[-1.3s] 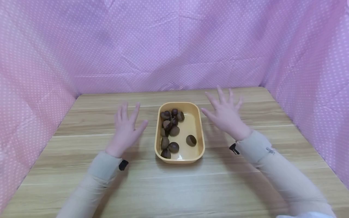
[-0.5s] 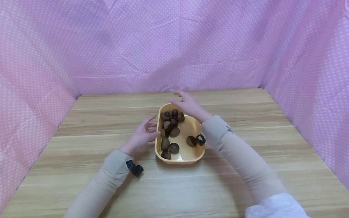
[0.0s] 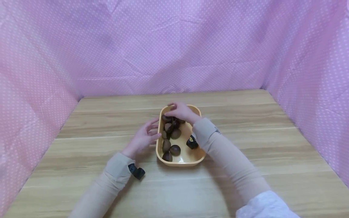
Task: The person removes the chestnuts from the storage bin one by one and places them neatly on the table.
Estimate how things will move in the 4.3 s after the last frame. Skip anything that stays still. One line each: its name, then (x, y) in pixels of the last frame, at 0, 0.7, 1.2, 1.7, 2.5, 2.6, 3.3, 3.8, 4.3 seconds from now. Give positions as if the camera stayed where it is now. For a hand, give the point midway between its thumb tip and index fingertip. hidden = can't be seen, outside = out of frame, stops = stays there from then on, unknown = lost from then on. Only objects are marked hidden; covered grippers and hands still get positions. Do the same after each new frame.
brown chestnut: (166, 118) (167, 117) (167, 116) (167, 110) (192, 111) (197, 112) (219, 108) (217, 110) (214, 112)
right hand: (164, 110) (162, 120) (161, 118) (163, 110) (189, 112) (194, 113) (216, 111) (215, 112) (213, 113)

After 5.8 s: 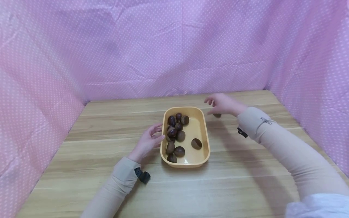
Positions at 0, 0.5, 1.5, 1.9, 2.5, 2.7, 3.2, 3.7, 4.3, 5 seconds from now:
brown chestnut: (196, 144) (196, 144) (196, 144) (196, 144) (195, 145) (195, 145) (198, 136) (209, 123) (228, 118) (233, 110)
right hand: (206, 108) (193, 126) (197, 147) (198, 148) (197, 151) (197, 151) (200, 139) (206, 127) (227, 121) (231, 112)

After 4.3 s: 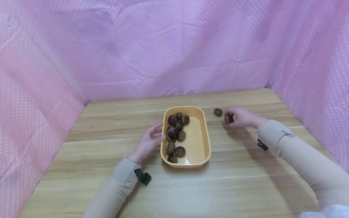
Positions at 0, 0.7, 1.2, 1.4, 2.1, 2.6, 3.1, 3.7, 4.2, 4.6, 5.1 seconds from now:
brown chestnut: (229, 118) (234, 110) (231, 111) stops
right hand: (228, 121) (232, 111) (231, 111) (230, 112) (226, 107) (214, 112) (197, 110) (172, 109) (170, 115) (172, 119) (177, 119)

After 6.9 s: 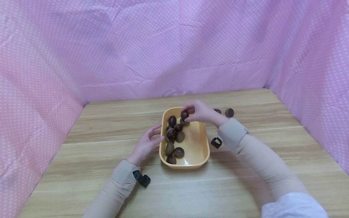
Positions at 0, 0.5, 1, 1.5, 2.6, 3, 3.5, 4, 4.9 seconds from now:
dark brown chestnut: (184, 114) (203, 117) (229, 113) (245, 110) stops
right hand: (183, 117) (201, 118) (229, 114) (244, 109) (246, 109) (241, 106) (221, 117) (204, 122) (179, 114)

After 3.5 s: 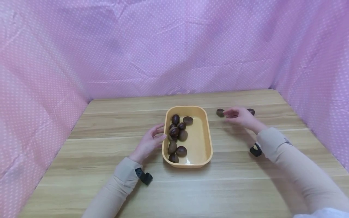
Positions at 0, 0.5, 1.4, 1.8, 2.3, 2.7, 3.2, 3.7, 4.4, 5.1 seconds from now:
brown chestnut: (188, 121) (188, 121) (188, 121) (188, 121) (188, 121) (186, 120) (186, 120) (185, 118) (181, 110) (192, 116)
right hand: (225, 117) (208, 122) (182, 113) (179, 112) (182, 119) (184, 123) (185, 123) (184, 121) (178, 111) (189, 118)

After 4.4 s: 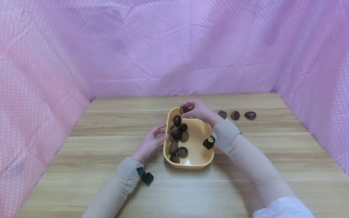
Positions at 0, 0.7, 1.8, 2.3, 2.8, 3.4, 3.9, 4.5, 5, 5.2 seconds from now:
brown chestnut: (184, 111) (194, 117) (232, 116) (261, 112) (269, 114) (266, 115) stops
right hand: (180, 112) (191, 119) (229, 116) (259, 112) (268, 115) (266, 114) (259, 112) (228, 122) (205, 120) (192, 115)

